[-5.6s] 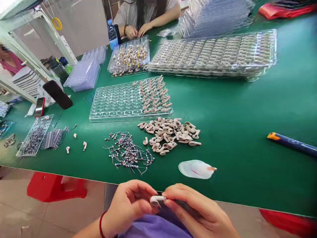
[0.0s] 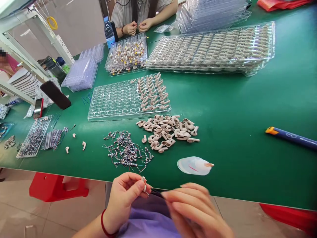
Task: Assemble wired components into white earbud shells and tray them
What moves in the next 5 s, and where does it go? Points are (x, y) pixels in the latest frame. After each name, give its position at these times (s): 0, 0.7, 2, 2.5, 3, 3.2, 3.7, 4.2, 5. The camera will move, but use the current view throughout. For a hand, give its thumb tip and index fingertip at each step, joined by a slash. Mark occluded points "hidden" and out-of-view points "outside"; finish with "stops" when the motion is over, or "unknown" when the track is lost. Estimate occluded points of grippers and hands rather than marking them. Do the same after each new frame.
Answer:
white earbud shell: (145, 186) (141, 175) (141, 175) (141, 176) (151, 198) (152, 196) (152, 195) (153, 196) (163, 216)
translucent glue bottle: (195, 166) (178, 197) (176, 199) (196, 194) (209, 168) stops
left hand: (145, 181)/(144, 184) (138, 177)/(141, 175) (138, 177)/(142, 175) (136, 178)/(140, 175) (153, 197)/(154, 201) (153, 194)/(155, 200) (154, 193)/(156, 199) (156, 196)/(158, 203) (168, 217)/(173, 229)
right hand: (174, 199)/(171, 206) (176, 202)/(175, 185) (175, 201)/(170, 188) (190, 200)/(191, 179) (192, 188)/(208, 179) (165, 199)/(157, 198) (162, 195)/(155, 196) (166, 195)/(157, 194) (171, 204)/(166, 214)

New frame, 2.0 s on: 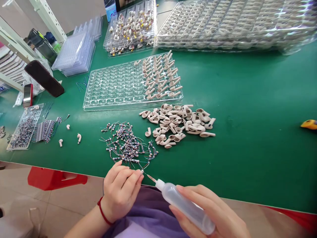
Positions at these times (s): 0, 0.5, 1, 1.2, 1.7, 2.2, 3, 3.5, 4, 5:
white earbud shell: (142, 173) (141, 174) (152, 197) (153, 196) (154, 194) (155, 197) (167, 222) (156, 200) (155, 195) (156, 194)
translucent glue bottle: (184, 205) (209, 200) (227, 169) stops
left hand: (137, 175)/(142, 174) (136, 177)/(141, 174) (154, 197)/(154, 200) (154, 193)/(155, 199) (155, 193)/(156, 198) (158, 197)/(159, 202) (173, 224)/(177, 235) (159, 199)/(158, 203) (156, 191)/(158, 199) (158, 193)/(159, 199)
right hand: (180, 203)/(176, 190) (197, 202)/(201, 180) (201, 190)/(225, 183) (169, 202)/(159, 200) (166, 197)/(157, 196) (170, 196)/(160, 196) (177, 210)/(171, 221) (172, 203)/(167, 208) (167, 197)/(160, 197) (168, 196)/(159, 195)

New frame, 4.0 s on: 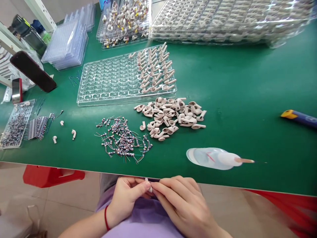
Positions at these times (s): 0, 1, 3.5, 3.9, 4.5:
white earbud shell: (149, 186) (149, 185) (122, 57) hidden hidden
left hand: (150, 182)/(152, 190) (152, 184)/(153, 189) (125, 59)/(124, 53) (123, 63)/(124, 65) (136, 131)/(137, 131)

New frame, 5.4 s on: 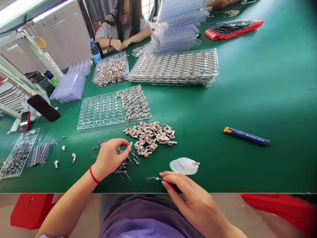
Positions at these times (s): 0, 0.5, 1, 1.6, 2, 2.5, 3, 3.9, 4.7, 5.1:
white earbud shell: (130, 145) hidden hidden hidden hidden (140, 188) (143, 195) (144, 197) (151, 199) (152, 199)
small wired component: (156, 178) (152, 171) (162, 178) (158, 194) (155, 195) (157, 195) (157, 193) (157, 196) (160, 197) (160, 200)
small wired component: (150, 178) (146, 173) (146, 170) stops
left hand: (129, 150)/(130, 149) (142, 180)/(144, 175) (147, 173)/(146, 170) (159, 198)/(159, 192) (146, 192)/(148, 193) (140, 191)/(148, 194) (144, 197)/(151, 206) (147, 200)/(152, 207) (153, 206)/(157, 188) (153, 207)/(157, 188)
right hand: (169, 184)/(163, 182) (162, 178)/(156, 179) (170, 186)/(167, 185) (162, 194)/(160, 198) (162, 195)/(165, 205) (169, 198)/(169, 199) (170, 197)/(168, 199) (169, 197)/(169, 201) (172, 202)/(166, 204) (169, 202)/(164, 206)

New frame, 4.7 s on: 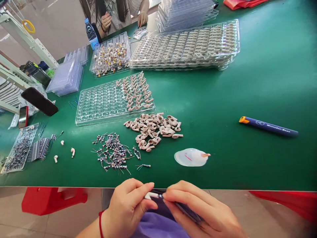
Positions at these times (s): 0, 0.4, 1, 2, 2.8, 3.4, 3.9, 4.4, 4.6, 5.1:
white earbud shell: (152, 196) (152, 197) (152, 197) (152, 198) (164, 168) stops
small wired component: (145, 166) (145, 166) (145, 166) (145, 166) (145, 166) (149, 172) (151, 187) (155, 195) (156, 195) (151, 193)
white earbud shell: hidden hidden hidden hidden hidden (145, 147) (148, 177) (152, 185) (151, 186) (146, 186)
left hand: (153, 204)/(157, 185) (153, 205)/(158, 185) (160, 209)/(157, 197) (159, 207)/(159, 196) (135, 157)/(137, 156) (144, 152)/(147, 151) (153, 193)/(152, 183) (156, 199)/(155, 190) (154, 199)/(151, 192) (150, 198)/(152, 195)
right hand: (174, 200)/(168, 203) (170, 200)/(165, 205) (162, 199)/(160, 203) (167, 197)/(162, 202) (170, 176)/(167, 168) (161, 174)/(154, 172) (161, 189)/(155, 190) (158, 191)/(158, 198) (157, 196)/(154, 195) (152, 195)/(153, 197)

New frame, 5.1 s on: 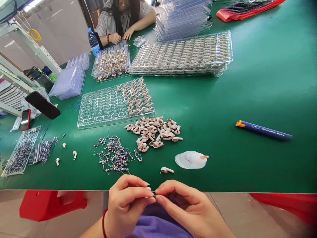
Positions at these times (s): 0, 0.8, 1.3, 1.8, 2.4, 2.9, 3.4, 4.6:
white earbud shell: (148, 188) (142, 189) (141, 189) (142, 190) (148, 193) (148, 194) (147, 195) (146, 175)
left hand: (153, 200)/(155, 197) (143, 194)/(140, 187) (141, 192)/(138, 187) (143, 195)/(139, 188) (150, 199)/(148, 192) (155, 202)/(151, 193) (154, 205)/(149, 194) (126, 173)/(132, 169)
right hand: (155, 197)/(156, 199) (166, 191)/(167, 194) (164, 192)/(164, 195) (167, 195)/(164, 197) (160, 193)/(157, 198) (158, 193)/(155, 198) (158, 195)/(155, 198) (155, 173)/(150, 173)

